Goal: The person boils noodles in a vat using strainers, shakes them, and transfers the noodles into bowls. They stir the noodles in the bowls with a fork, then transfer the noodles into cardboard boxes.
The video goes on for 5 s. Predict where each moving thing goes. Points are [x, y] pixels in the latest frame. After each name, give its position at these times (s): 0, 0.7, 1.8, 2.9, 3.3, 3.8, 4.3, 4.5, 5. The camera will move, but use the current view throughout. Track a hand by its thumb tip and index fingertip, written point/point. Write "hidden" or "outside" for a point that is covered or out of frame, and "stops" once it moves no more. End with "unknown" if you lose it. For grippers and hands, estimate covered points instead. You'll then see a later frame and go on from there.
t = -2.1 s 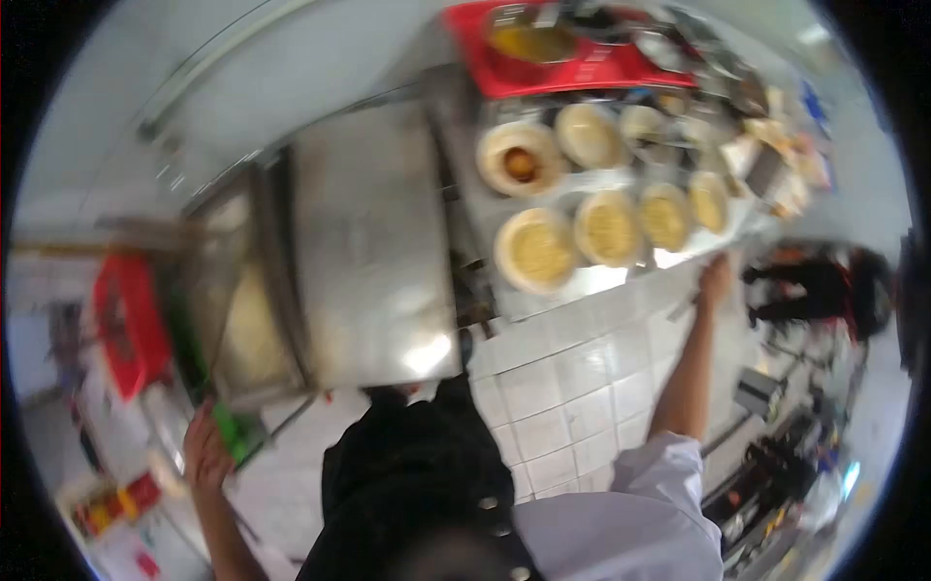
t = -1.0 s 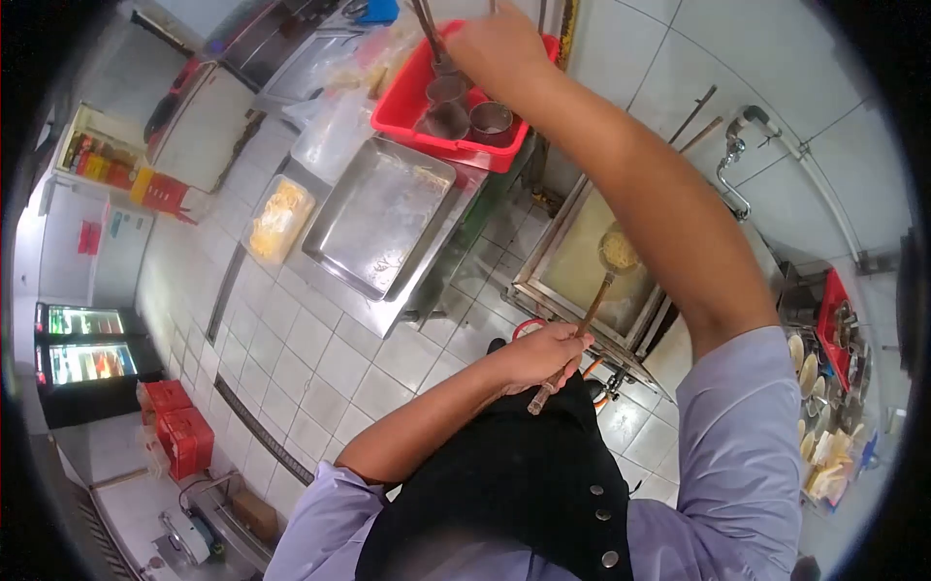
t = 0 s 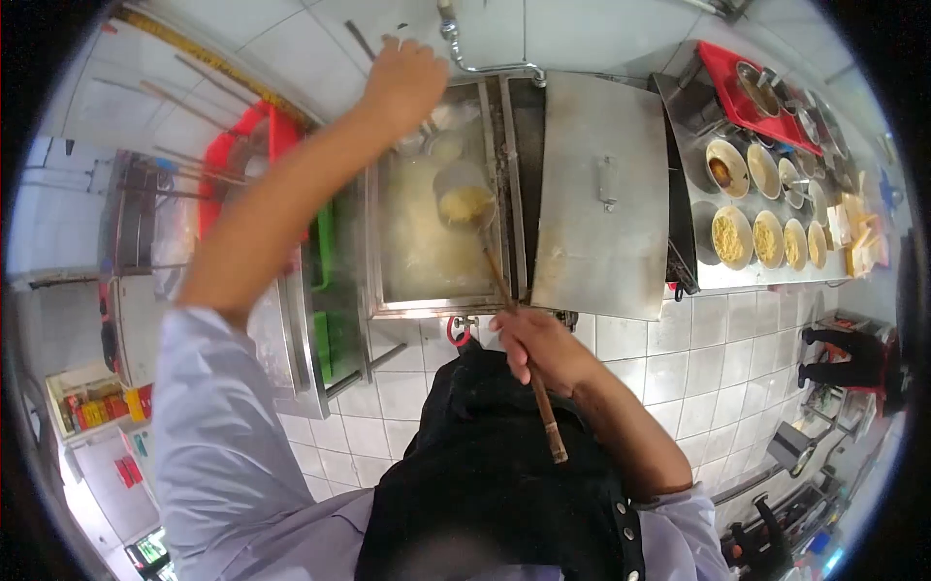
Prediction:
metal noodle strainer with dark wooden handle: [467, 202] [468, 270] [426, 259] [769, 253] [848, 227] [829, 197] [820, 201] [840, 220] [199, 237]
metal noodle strainer with light wooden handle: [442, 142] [444, 183] [343, 196] [419, 190] [425, 190] [398, 184] [425, 192] [428, 200] [383, 260]
left hand: [433, 86]/[428, 80] [366, 208]/[364, 217] [326, 344]/[336, 359] [370, 322]/[378, 337] [395, 315]/[407, 322] [408, 321]/[406, 340] [417, 312]/[427, 315] [417, 326]/[429, 339] [410, 381]/[424, 394]
right hand: [505, 320]/[497, 336] [522, 367]/[509, 384] [472, 380]/[460, 391] [703, 384]/[691, 379] [810, 276]/[803, 273] [816, 231]/[812, 238] [825, 247]/[828, 239] [818, 320]/[821, 305] [288, 217]/[292, 199]

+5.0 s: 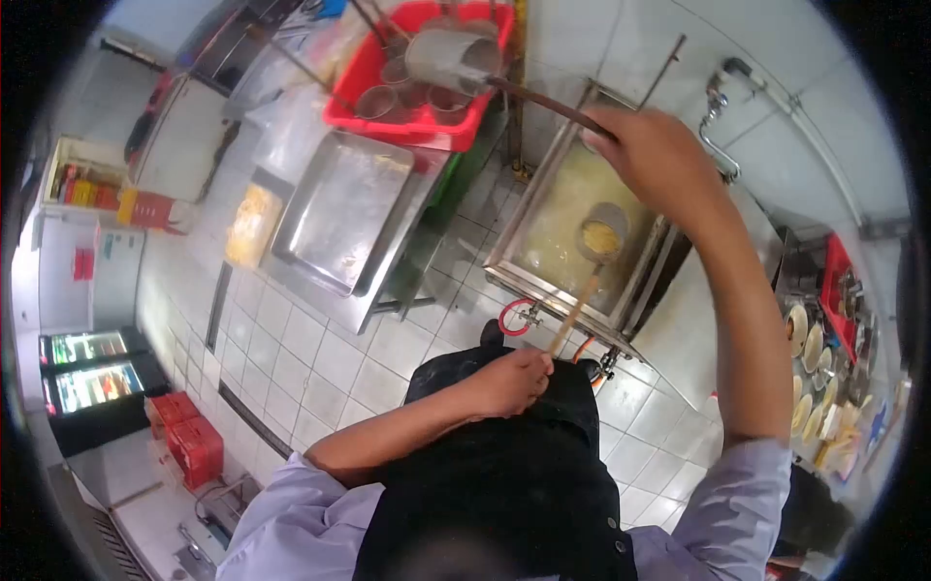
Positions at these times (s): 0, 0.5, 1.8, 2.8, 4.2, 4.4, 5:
metal noodle strainer with dark wooden handle: [457, 62] [401, 73] hidden hidden hidden hidden hidden
metal noodle strainer with light wooden handle: [601, 237] [598, 237] [842, 362] [830, 354] [398, 55] [434, 45] hidden
left hand: [547, 358]/[549, 376] [539, 370]/[542, 377] [529, 347]/[512, 354] [437, 423]/[431, 422] [426, 422]/[428, 418] [422, 423]/[424, 419] [533, 469]/[530, 461]
right hand: [600, 140]/[603, 127] [374, 17]/outside [788, 384]/[777, 383] [804, 358]/[797, 356] [395, 105]/[402, 88] [463, 234]/[458, 215] [822, 386]/[826, 382]

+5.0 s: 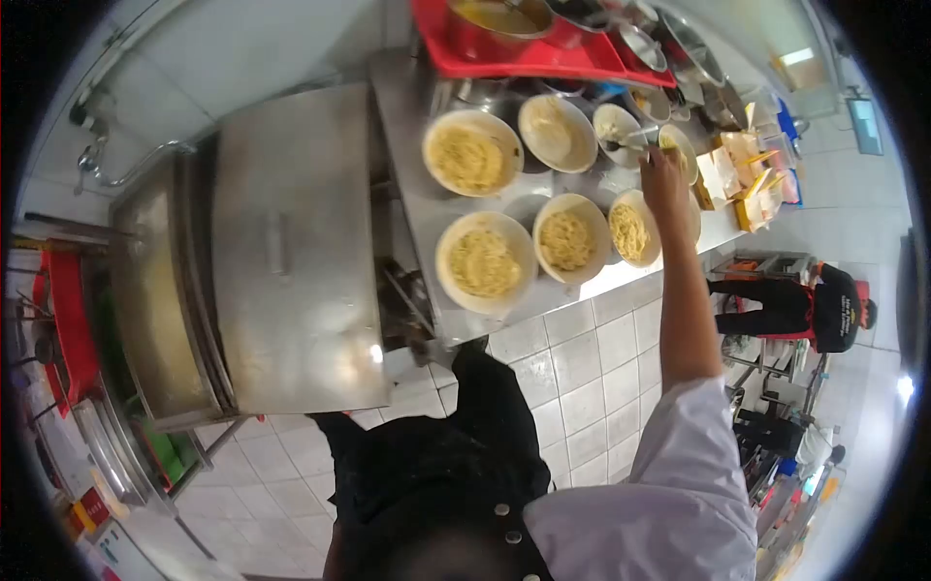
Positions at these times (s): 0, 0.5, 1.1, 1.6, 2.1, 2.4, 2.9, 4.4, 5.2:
metal fork: [634, 142] [676, 161] [705, 225] [715, 216] [713, 212] [694, 211] [703, 208] [705, 205] [711, 208]
left hand: [363, 519]/[361, 511] [446, 495]/[439, 484] [459, 463]/[461, 465] [559, 437]/[551, 436] [570, 443]/[563, 440] [588, 434]/[581, 437] [575, 436]/[568, 435] [560, 441]/[553, 438] [563, 436]/[562, 433]
right hand: [644, 160]/[648, 148] [707, 173]/[696, 169] [719, 230]/[715, 224] [722, 218]/[718, 213] [729, 214]/[727, 211] [699, 213]/[694, 209] [714, 211]/[708, 207] [721, 210]/[717, 205] [726, 213]/[721, 205]

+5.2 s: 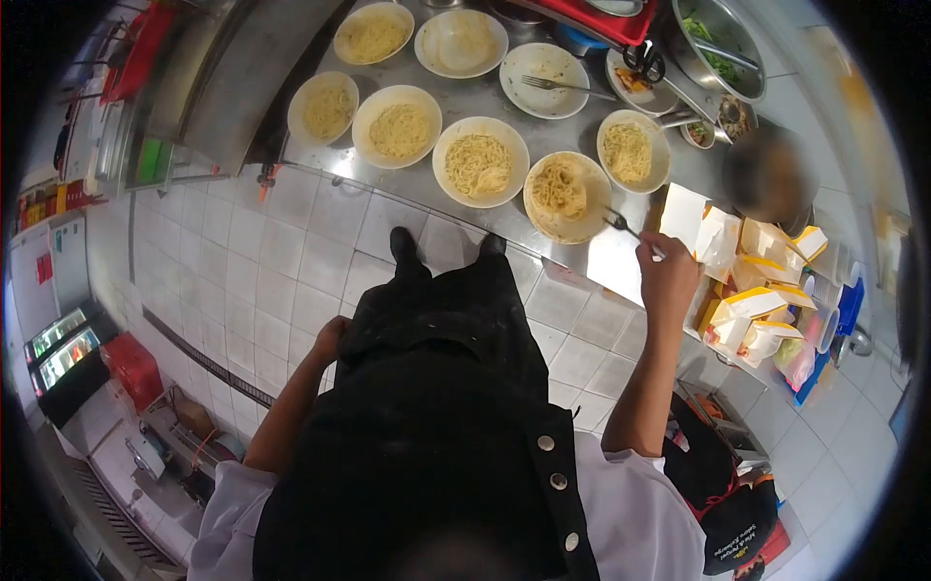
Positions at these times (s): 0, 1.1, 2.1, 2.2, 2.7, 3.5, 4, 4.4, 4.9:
metal fork: [626, 228] [588, 214] [662, 163] [644, 154] [646, 161] [656, 162] [642, 157] [655, 168] [660, 169]
left hand: [346, 326]/[352, 326] [347, 322]/[351, 326] [357, 344]/[365, 345] [358, 340]/[366, 344] [361, 332]/[371, 337] [365, 339]/[372, 340] [359, 332]/[371, 335] [367, 332]/[371, 331] [369, 331]/[370, 329]
right hand: [640, 246]/[642, 234] [606, 222]/[601, 215] [684, 179]/[682, 170] [662, 170]/[661, 160] [658, 167]/[654, 159] [672, 171]/[667, 160] [658, 165]/[657, 160] [675, 182]/[674, 175] [681, 189]/[677, 181]

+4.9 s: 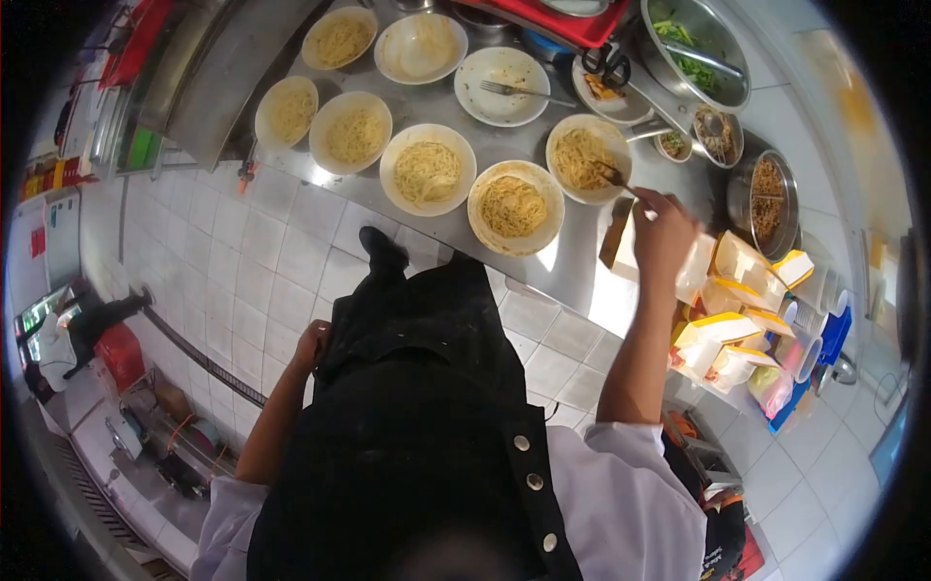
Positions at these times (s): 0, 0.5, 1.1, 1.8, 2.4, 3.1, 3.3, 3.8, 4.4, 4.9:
metal fork: [618, 182] [618, 176] [616, 158] [462, 175] [434, 183] [448, 178] [441, 193] [427, 210] [438, 187] [438, 192]
left hand: [327, 329]/[329, 327] [328, 331]/[329, 327] [326, 334]/[326, 328] [295, 306]/[298, 302] [277, 265]/[280, 262] [324, 187]/[325, 190] [330, 182]/[330, 184] [321, 197]/[321, 197] [274, 255]/[275, 252] [273, 258]/[274, 254]
right hand: [641, 203]/[637, 194] [639, 194]/[639, 183] [646, 188]/[644, 168] [482, 193]/[482, 181] [453, 202]/[457, 194] [452, 199]/[461, 192] [446, 216]/[448, 218] [442, 228]/[454, 242] [447, 202]/[450, 193] [449, 202]/[453, 194]

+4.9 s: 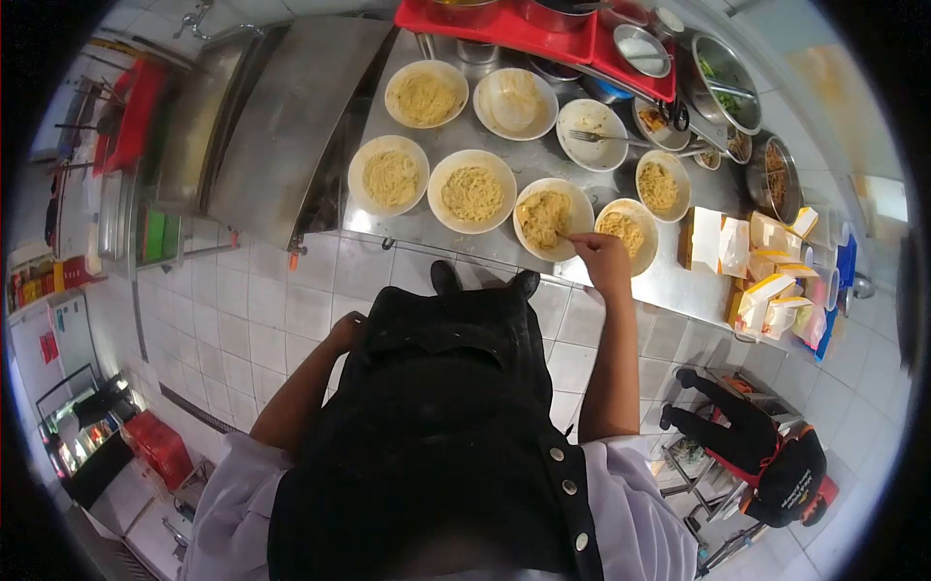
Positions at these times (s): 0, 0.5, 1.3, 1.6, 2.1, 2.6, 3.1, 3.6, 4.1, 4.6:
metal fork: [567, 237] [565, 237] [573, 239] [593, 246] [594, 248] [605, 208] [493, 187] [491, 189] [488, 184] [489, 195]
left hand: [368, 328]/[365, 325] [373, 332]/[369, 325] [376, 335]/[372, 331] [374, 324]/[373, 321] [373, 328]/[372, 323] [378, 338]/[379, 333] [385, 353]/[389, 353] [368, 351]/[370, 347] [374, 368]/[375, 371] [387, 371]/[390, 372]
right hand: [582, 244]/[579, 236] [579, 253]/[576, 243] [586, 245]/[583, 238] [612, 260]/[612, 251] [617, 265]/[618, 258] [633, 224]/[635, 217] [512, 191]/[506, 188] [507, 195]/[502, 190] [513, 188]/[507, 182] [519, 194]/[515, 190]

